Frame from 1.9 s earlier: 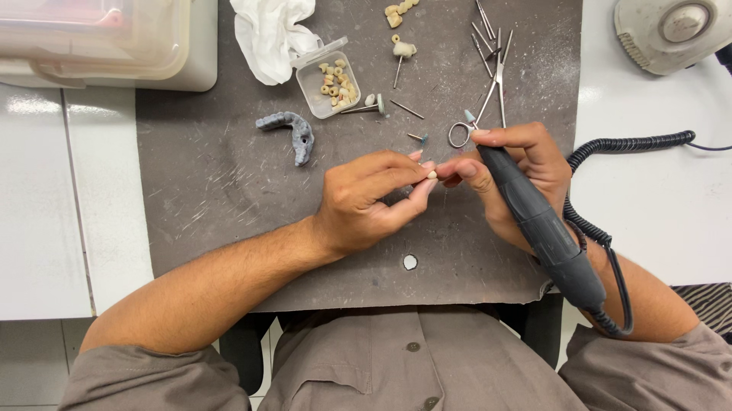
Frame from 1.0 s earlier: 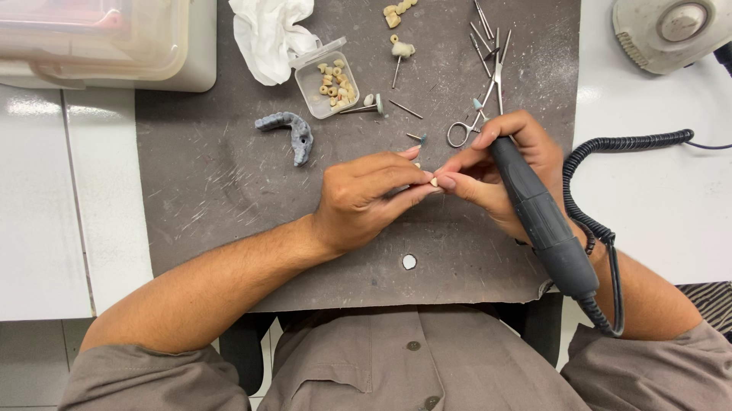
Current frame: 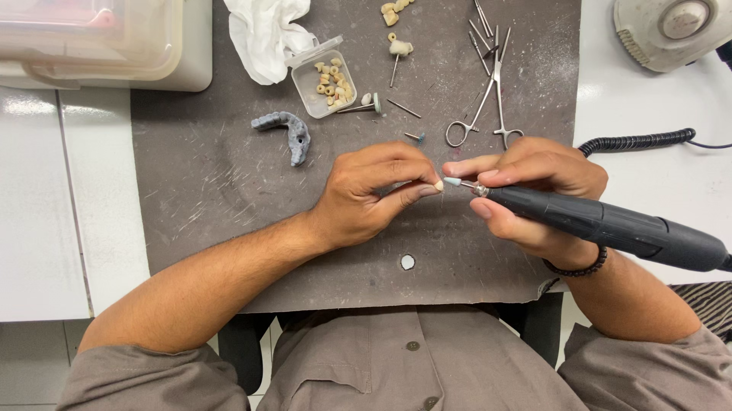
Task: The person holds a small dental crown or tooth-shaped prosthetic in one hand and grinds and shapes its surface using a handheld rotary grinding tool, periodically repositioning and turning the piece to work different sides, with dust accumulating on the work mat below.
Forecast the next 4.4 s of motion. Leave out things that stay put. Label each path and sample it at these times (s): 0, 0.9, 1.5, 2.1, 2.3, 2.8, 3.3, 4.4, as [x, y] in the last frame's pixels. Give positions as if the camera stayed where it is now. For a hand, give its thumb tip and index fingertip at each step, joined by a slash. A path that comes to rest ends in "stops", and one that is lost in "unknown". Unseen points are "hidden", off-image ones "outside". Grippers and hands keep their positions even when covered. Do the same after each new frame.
black handheld rotary grinder: [600, 223] [602, 211] [601, 206] [598, 208] [598, 205] [596, 208] stops

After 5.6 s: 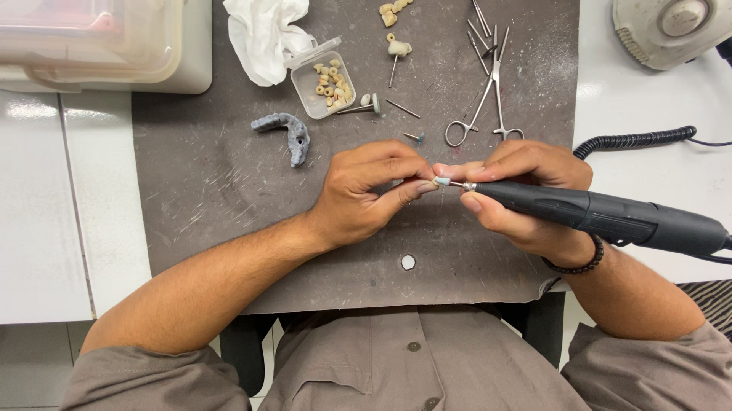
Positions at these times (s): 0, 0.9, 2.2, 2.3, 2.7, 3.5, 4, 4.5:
small ivory dental crown: [436, 180] [432, 185] [423, 187] [422, 186] [423, 196] stops
black handheld rotary grinder: [597, 213] [560, 237] [619, 216] [606, 220] [595, 234] [589, 236] stops
left hand: [426, 186]/[431, 174] [419, 194]/[422, 183] [417, 191]/[412, 190] [417, 191]/[412, 189] [419, 195]/[412, 196] stops
right hand: [469, 193]/[478, 178] [465, 176]/[481, 157] [501, 176]/[488, 159] [477, 193]/[480, 172] [464, 212]/[471, 200] stops

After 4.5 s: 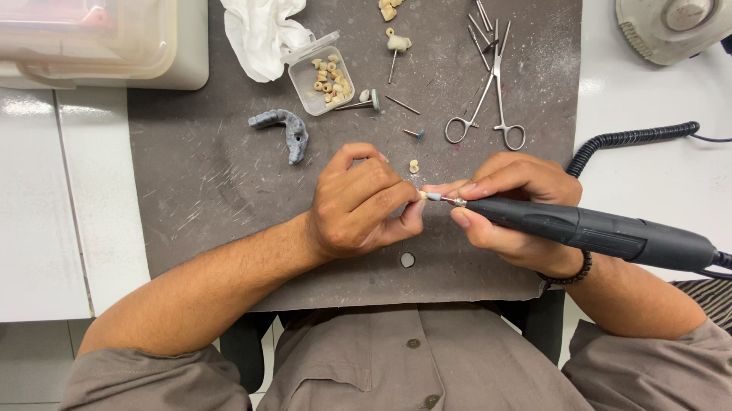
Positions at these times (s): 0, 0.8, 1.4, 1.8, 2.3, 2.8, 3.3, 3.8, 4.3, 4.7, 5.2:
small ivory dental crown: [422, 194] [423, 195] [423, 196] [425, 199] [424, 198] [427, 201] [428, 202] [431, 207] [436, 211] stops
black handheld rotary grinder: [588, 229] [589, 229] [590, 230] [593, 231] [593, 231] [596, 234] [593, 245] [598, 250] [553, 262] [539, 271] [537, 275]
left hand: [418, 193]/[413, 194] [418, 193]/[411, 194] [420, 193]/[413, 194] [420, 198]/[414, 199] [420, 199]/[414, 200] [424, 216]/[418, 204] [423, 217]/[419, 205] [421, 220]/[419, 209] [430, 218]/[429, 205] [433, 215]/[440, 200] [433, 221]/[438, 208]
right hand: [459, 211]/[467, 197] [459, 215]/[468, 196] [460, 214]/[469, 197] [463, 217]/[475, 201] [465, 214]/[472, 197] [468, 215]/[476, 198] [461, 222]/[467, 205] [470, 232]/[476, 211] [456, 210]/[484, 176] [448, 223]/[500, 185] [442, 230]/[502, 194]

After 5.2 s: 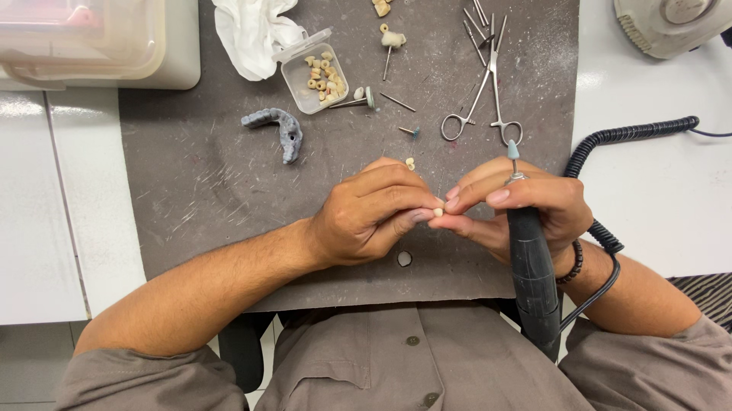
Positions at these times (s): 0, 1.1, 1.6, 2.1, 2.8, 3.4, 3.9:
small ivory dental crown: [438, 211] [433, 228] [431, 225] [433, 204] [422, 179] stops
black handheld rotary grinder: [534, 272] [528, 277] [523, 284] [522, 273] [529, 264] [588, 256] [516, 284]
left hand: [431, 217]/[435, 205] [430, 237]/[431, 218] [427, 234]/[427, 211] [430, 221]/[436, 191] [421, 189]/[423, 166] [418, 185]/[426, 170] [421, 187]/[414, 180]
right hand: [440, 227]/[499, 190] [442, 247]/[486, 209] [441, 242]/[486, 221] [441, 212]/[480, 194] [443, 198]/[459, 171] [468, 213]/[497, 182] [433, 206]/[457, 190]

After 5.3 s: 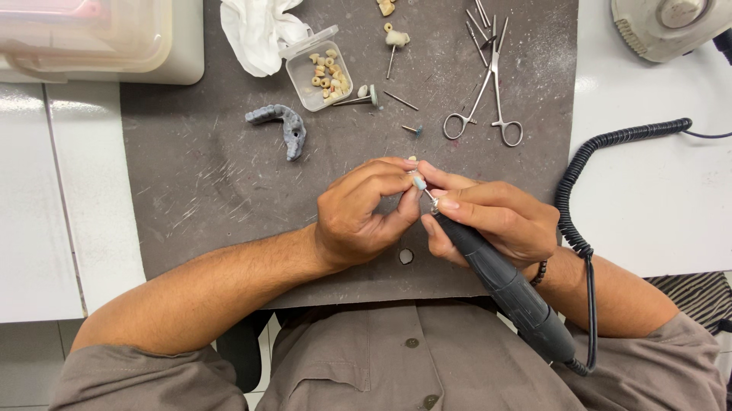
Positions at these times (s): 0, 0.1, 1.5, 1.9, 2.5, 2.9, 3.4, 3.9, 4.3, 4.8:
small ivory dental crown: [415, 179] [417, 185] [413, 182] [431, 182] [434, 202] [429, 213] [423, 230] [424, 227] [424, 223] [416, 221]
black handheld rotary grinder: [507, 284] [512, 286] [496, 288] [565, 268] [544, 255] [608, 235] [601, 234] [576, 283] [573, 279] [590, 266]
left hand: [418, 188]/[409, 181] [419, 189]/[410, 184] [415, 188]/[403, 184] [425, 188]/[429, 177] [423, 204]/[431, 202] [422, 215]/[428, 217] [417, 228]/[417, 230] [416, 221]/[429, 223] [415, 217]/[428, 223] [410, 217]/[413, 221]
right hand: [427, 215]/[443, 198] [432, 212]/[451, 196] [419, 225]/[436, 204] [500, 213]/[508, 164] [449, 214]/[475, 183] [520, 217]/[489, 187] [474, 242]/[480, 218] [453, 241]/[466, 221] [446, 246]/[459, 223] [461, 243]/[469, 224]

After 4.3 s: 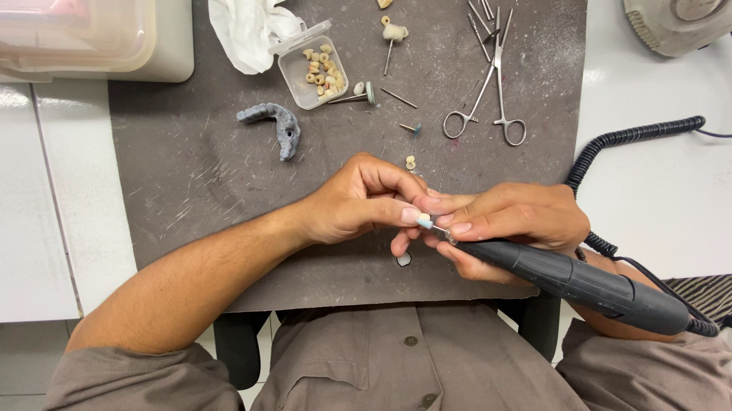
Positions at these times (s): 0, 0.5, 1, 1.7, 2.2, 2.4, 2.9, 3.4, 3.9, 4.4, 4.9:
small ivory dental crown: [423, 218] [415, 217] [419, 214] [422, 216] [423, 217] [421, 227] [419, 233] [419, 233] [416, 231] [435, 209] [438, 209]
black handheld rotary grinder: [572, 280] [589, 267] [574, 269] [593, 259] [576, 284] [581, 273] [585, 251] [585, 250] [586, 247] [582, 235] [563, 238]
left hand: [414, 213]/[427, 219] [409, 213]/[412, 216] [411, 210]/[417, 216] [414, 211]/[415, 219] [415, 211]/[411, 222] [413, 221]/[406, 232] [413, 227]/[408, 239] [412, 228]/[408, 237] [411, 224]/[406, 235] [429, 212]/[426, 205] [419, 224]/[428, 206]
right hand: [445, 243]/[458, 221] [460, 240]/[468, 222] [450, 238]/[458, 218] [461, 238]/[466, 213] [453, 241]/[468, 221] [458, 250]/[466, 229] [458, 254]/[459, 231] [457, 256]/[460, 234] [454, 252]/[458, 229] [485, 173]/[491, 146] [451, 214]/[483, 169]

